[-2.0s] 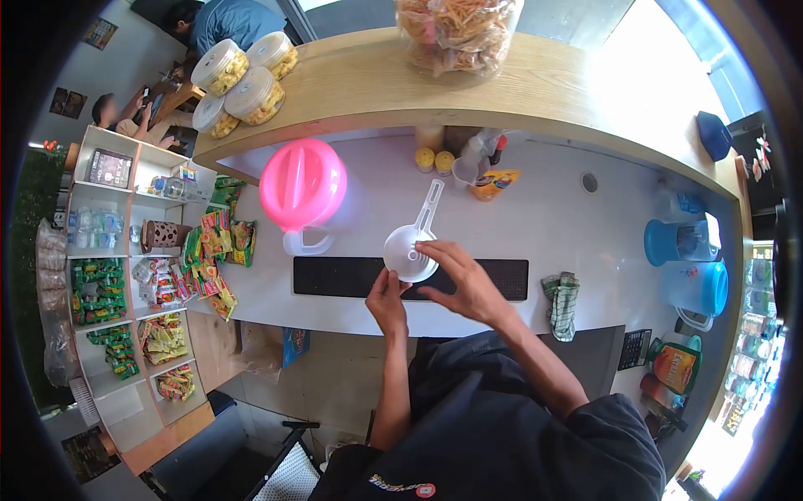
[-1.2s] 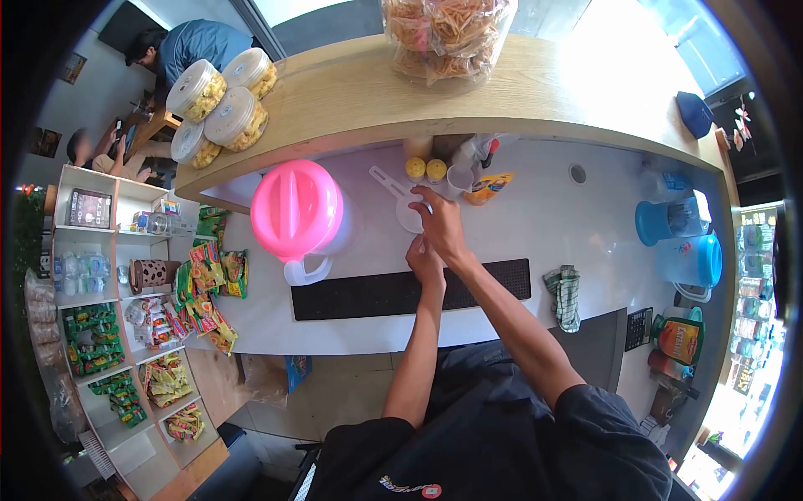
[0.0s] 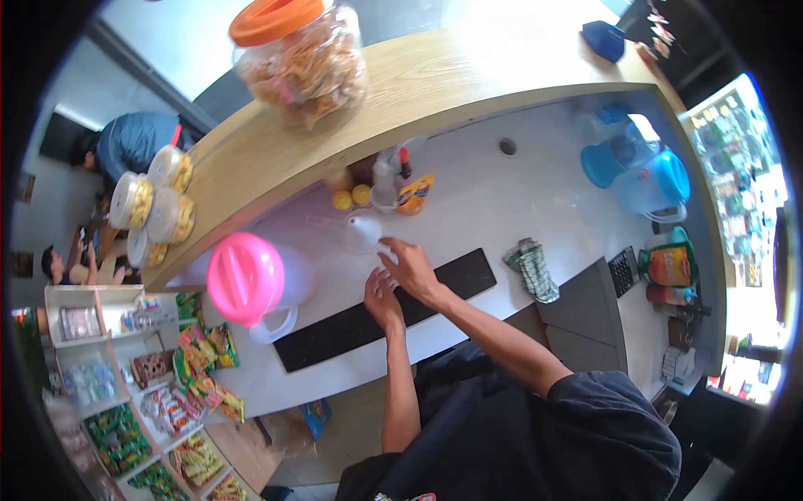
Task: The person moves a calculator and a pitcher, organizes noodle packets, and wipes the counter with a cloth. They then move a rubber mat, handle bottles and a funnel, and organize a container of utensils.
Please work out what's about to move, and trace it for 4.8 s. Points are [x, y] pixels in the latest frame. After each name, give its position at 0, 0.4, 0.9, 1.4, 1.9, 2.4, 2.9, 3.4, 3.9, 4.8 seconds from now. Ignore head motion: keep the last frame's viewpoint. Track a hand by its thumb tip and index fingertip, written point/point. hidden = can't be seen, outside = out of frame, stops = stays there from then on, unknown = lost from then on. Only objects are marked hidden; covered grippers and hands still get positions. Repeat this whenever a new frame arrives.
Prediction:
pitcher with blue lid: [656, 185] [656, 185] [656, 185] [656, 185] [655, 183] [659, 185] [657, 204] [603, 184] [492, 180] [477, 168]
left hand: [380, 275]/[376, 268] [451, 276]/[453, 268] [549, 250]/[549, 245] [649, 214]/[638, 193] [661, 208]/[650, 160] [668, 213]/[664, 166] [669, 230]/[654, 172] [624, 227]/[590, 163] [522, 228]/[466, 169] [490, 214]/[445, 167]
right hand: [382, 256]/[382, 241] [480, 285]/[480, 277] [573, 257]/[569, 254] [674, 223]/[679, 225] [692, 195]/[676, 191] [693, 200]/[675, 194] [685, 222]/[671, 215] [651, 195]/[622, 177] [544, 181]/[522, 157] [520, 169]/[507, 155]

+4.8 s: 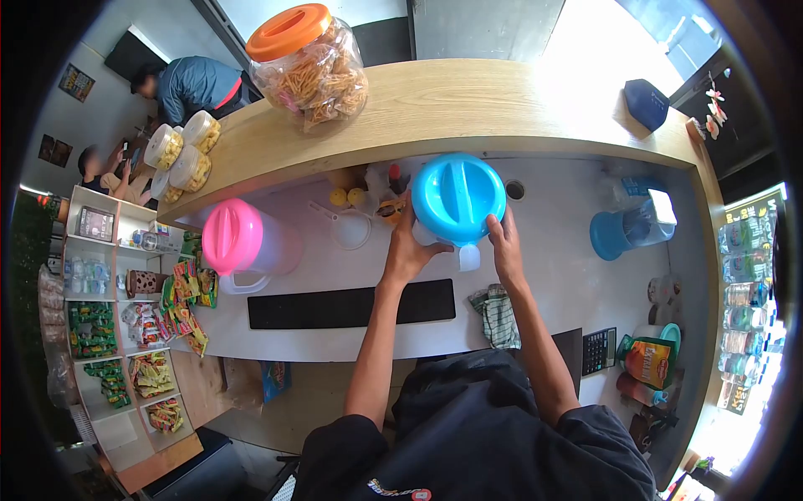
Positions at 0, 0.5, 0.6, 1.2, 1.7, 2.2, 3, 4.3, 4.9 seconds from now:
blue utensil holder: [610, 234] [610, 234] [610, 234] [610, 234] [614, 242] [614, 248] [543, 279] [567, 281] [567, 281]
translucent blue holder cover: [645, 223] [645, 223] [645, 223] [645, 223] [647, 223] [647, 228] [574, 255] [615, 259] [615, 259]
white folded napkin: [661, 208] [661, 208] [661, 208] [661, 208] [650, 204] [649, 208] [555, 234] [586, 245] [609, 251]
left hand: [453, 249]/[422, 193] [435, 265]/[419, 248] [438, 290]/[434, 281] [609, 270]/[602, 247] [621, 249]/[621, 207] [624, 253]/[631, 211] [545, 286]/[535, 248] [550, 248]/[541, 242] [570, 268]/[552, 248]
right hand: [491, 213]/[492, 197] [507, 230]/[511, 214] [526, 246]/[528, 233] [622, 277]/[629, 271] [621, 250]/[646, 231] [616, 249]/[638, 227] [543, 286]/[561, 241] [588, 249]/[594, 226] [617, 249]/[613, 244]

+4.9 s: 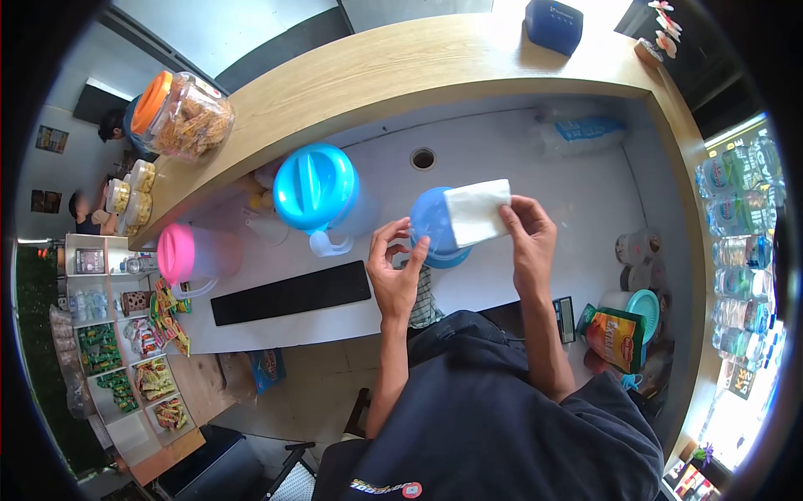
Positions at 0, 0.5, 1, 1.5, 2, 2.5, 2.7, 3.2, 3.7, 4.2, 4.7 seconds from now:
translucent blue holder cover: [438, 222] [438, 222] [441, 224] [435, 225] [444, 222] [527, 201] [550, 211] [552, 227] [545, 225] stops
white folded napkin: [478, 212] [497, 248] [490, 249] stops
left hand: [428, 239]/[407, 219] [462, 268]/[408, 218] [462, 263]/[423, 218] [462, 255]/[426, 218] [460, 259]/[419, 219] [458, 262]/[417, 227] [446, 271]/[412, 241] [440, 276]/[409, 245] [444, 277]/[409, 236] [456, 277]/[416, 225] [453, 275]/[418, 227]
right hand: [503, 206]/[501, 201] [510, 244]/[514, 242] [455, 264]/[492, 191] [428, 256]/[468, 187] [432, 249]/[478, 186] [537, 214]/[583, 183] [534, 218]/[586, 200] [530, 234]/[584, 224] [528, 248]/[545, 228] [469, 235]/[466, 228] [456, 215]/[452, 202]

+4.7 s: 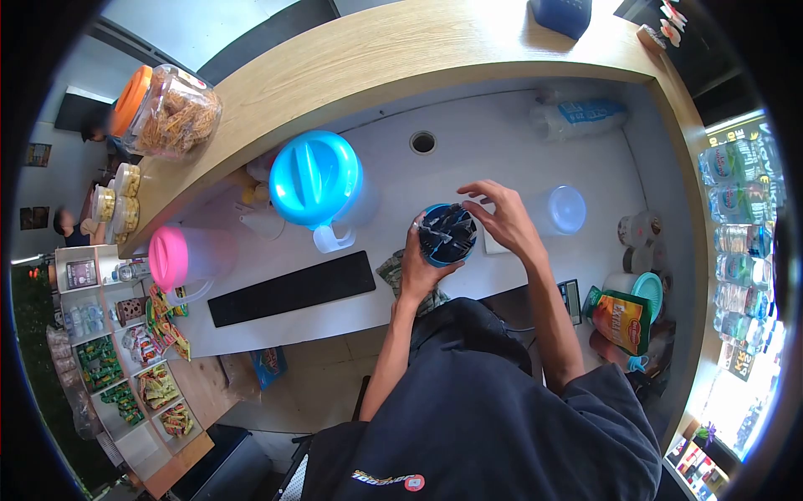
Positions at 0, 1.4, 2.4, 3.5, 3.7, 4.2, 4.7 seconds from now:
metal spoon: hidden [478, 262] [431, 234] hidden hidden hidden hidden
metal fork: hidden hidden hidden hidden hidden [450, 234] [475, 243]
left hand: [463, 264]/[425, 215] [462, 258]/[426, 212] [463, 261]/[414, 212] [443, 248]/[413, 209] unknown
right hand: [467, 203]/[463, 189] [519, 276]/[508, 269] [462, 251]/[431, 240] [466, 240]/[458, 230] [456, 252]/[454, 239] [462, 252]/[454, 247] [500, 234]/[502, 224]

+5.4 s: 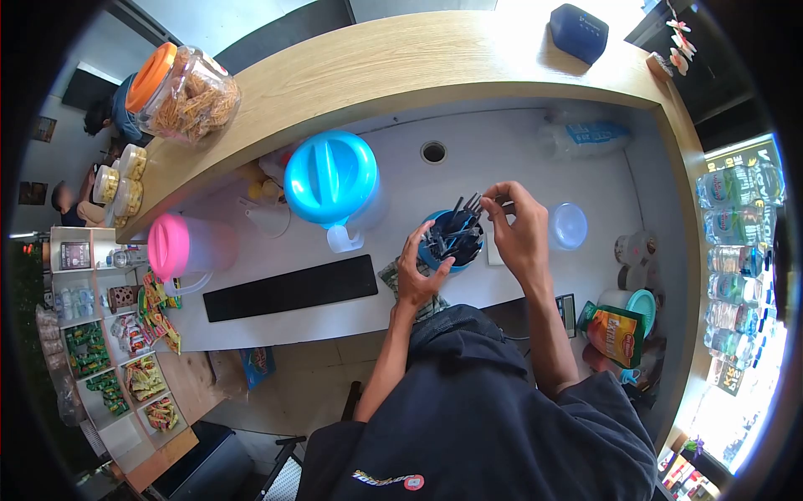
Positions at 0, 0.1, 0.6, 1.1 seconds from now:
metal fork: [470, 212] [472, 206] [478, 202] [458, 227]
right hand: [486, 200]/[490, 195] [486, 195]/[491, 192] [501, 189]/[503, 189] [459, 222]/[461, 212]

